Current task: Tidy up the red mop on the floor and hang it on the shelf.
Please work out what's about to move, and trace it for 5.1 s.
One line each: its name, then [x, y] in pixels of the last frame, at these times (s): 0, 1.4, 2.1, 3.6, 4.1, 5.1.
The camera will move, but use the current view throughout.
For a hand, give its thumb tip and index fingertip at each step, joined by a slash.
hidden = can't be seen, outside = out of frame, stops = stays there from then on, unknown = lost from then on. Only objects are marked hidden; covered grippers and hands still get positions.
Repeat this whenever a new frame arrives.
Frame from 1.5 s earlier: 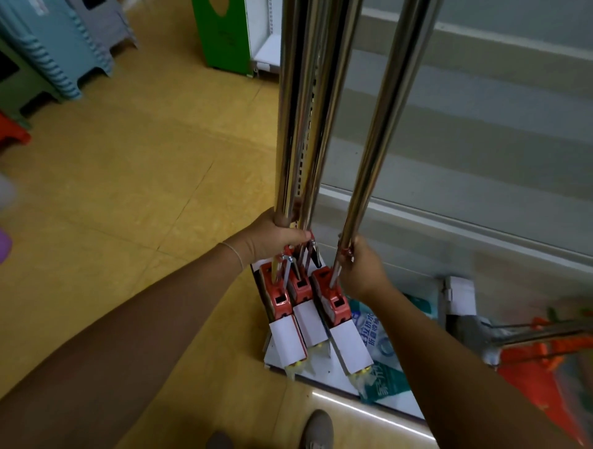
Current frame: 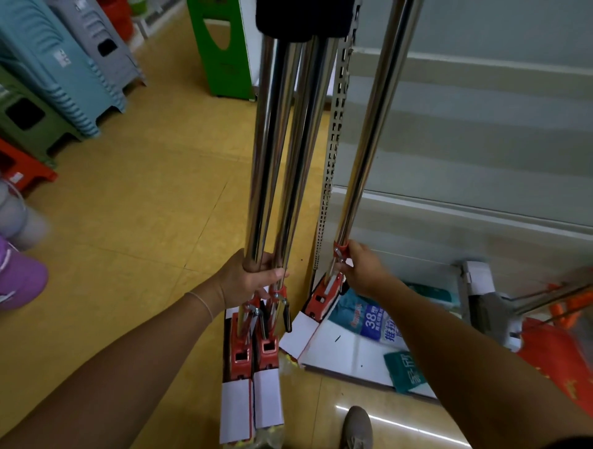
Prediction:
red sponge mop with steel handle: [345, 231] [371, 205] [381, 228] stops
red sponge mop with steel handle: [282, 255] [411, 212] [371, 253] [371, 209] [395, 251] [395, 251]
red sponge mop with steel handle: [253, 259] [309, 253] [304, 257] [292, 256] [310, 268] [353, 236]
left hand: [281, 273]/[284, 273] [338, 266]/[339, 265] [324, 278]/[330, 265] [308, 284]/[310, 287] [323, 310]/[333, 306] [366, 247]/[358, 250]
right hand: [335, 262]/[339, 251] [350, 240]/[359, 238] [336, 298]/[333, 289] [341, 241]/[358, 237] [302, 343]/[297, 319] [331, 289]/[337, 288]

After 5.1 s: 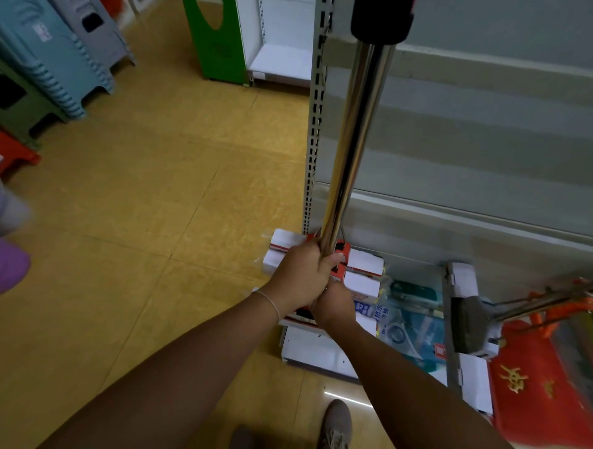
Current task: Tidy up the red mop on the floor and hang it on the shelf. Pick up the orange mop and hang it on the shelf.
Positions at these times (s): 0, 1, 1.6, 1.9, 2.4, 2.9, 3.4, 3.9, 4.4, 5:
red sponge mop with steel handle: [329, 239] [337, 202] [342, 159] [342, 160] [345, 152] [340, 175] [326, 221] [335, 205] stops
orange and gray mop: [556, 300] [556, 300] [556, 300] [556, 300] [556, 300] [556, 300] [556, 300] [556, 300] [556, 300] outside
left hand: [340, 252]/[333, 254] [354, 191]/[343, 190] [361, 151]/[341, 146] [351, 153]/[338, 148] [356, 153]/[341, 145] [367, 158]/[345, 156] [347, 166]/[326, 190] outside/[549, 181] outside outside
right hand: [308, 291]/[315, 289] [303, 259]/[320, 259] [318, 214]/[325, 218] [314, 211]/[322, 214] [310, 208]/[326, 202] [324, 211]/[338, 202] [353, 207]/[373, 190] [566, 220]/outside outside outside

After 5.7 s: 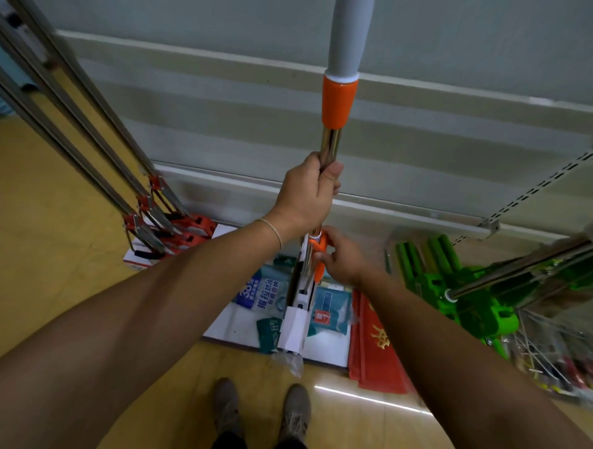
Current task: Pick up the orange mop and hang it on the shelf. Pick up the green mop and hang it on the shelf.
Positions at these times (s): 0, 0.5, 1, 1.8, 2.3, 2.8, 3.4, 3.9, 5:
orange and gray mop: [325, 171] [328, 178] [337, 168] [332, 155] [326, 158] [321, 158] [326, 152] stops
green sponge mop: [547, 282] [547, 282] [547, 282] [547, 282] [547, 282] [547, 282] [547, 282] [547, 282] [578, 208]
green sponge mop: [547, 254] [547, 254] [547, 254] [547, 254] [547, 254] [547, 254] [547, 254] [547, 254] outside
left hand: [336, 162]/[336, 170] [332, 164]/[337, 170] [341, 151]/[344, 159] [337, 141]/[334, 147] [340, 146]/[334, 149] [328, 163]/[323, 169] [494, 223]/[471, 213] outside outside/[585, 249]
right hand: [315, 255]/[316, 233] [305, 257]/[321, 243] [305, 233]/[327, 228] [313, 218]/[321, 210] [327, 214]/[333, 209] [350, 194]/[357, 197] [545, 245]/[546, 238] outside outside

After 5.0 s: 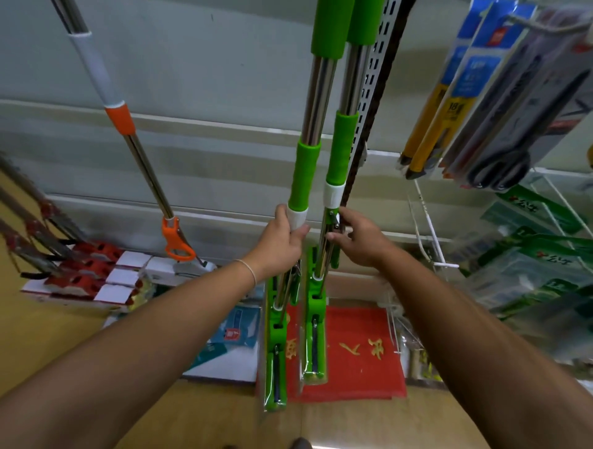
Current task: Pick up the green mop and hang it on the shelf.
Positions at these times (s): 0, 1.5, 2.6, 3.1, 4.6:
green sponge mop: [334, 199] [325, 200] [325, 188] [334, 170] [317, 153]
green sponge mop: [296, 218] [273, 229] [248, 229] [266, 232] [305, 221]
left hand: [305, 224]/[295, 216] [281, 237]/[271, 225] [257, 238]/[244, 224] [277, 236]/[265, 226] [327, 217]/[320, 227]
right hand: [329, 235]/[331, 212] [319, 248]/[320, 234] [295, 227]/[319, 226] [304, 207]/[325, 209] [318, 294]/[301, 286]

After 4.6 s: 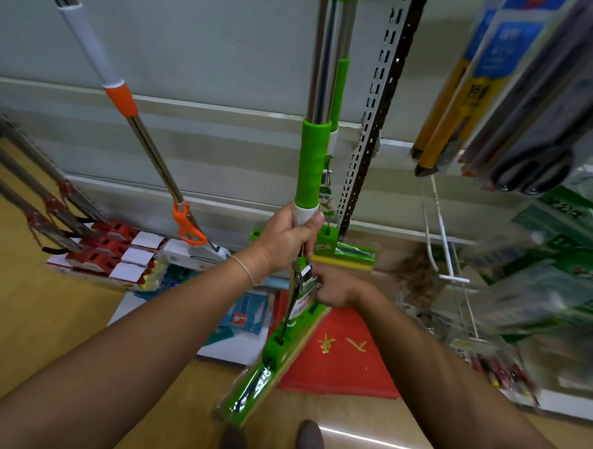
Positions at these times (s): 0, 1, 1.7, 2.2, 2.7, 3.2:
green sponge mop: [305, 216] [335, 189] [332, 176] stops
left hand: [321, 216]/[314, 226] [345, 196]/[337, 185] [342, 177]/[330, 169] [340, 181]/[326, 174] [313, 198]/[300, 176] [299, 206]/[284, 178]
right hand: [315, 294]/[298, 284] [303, 248]/[326, 241] [303, 229]/[329, 228] [306, 226]/[333, 218] [310, 235]/[323, 227] [309, 230]/[329, 221]

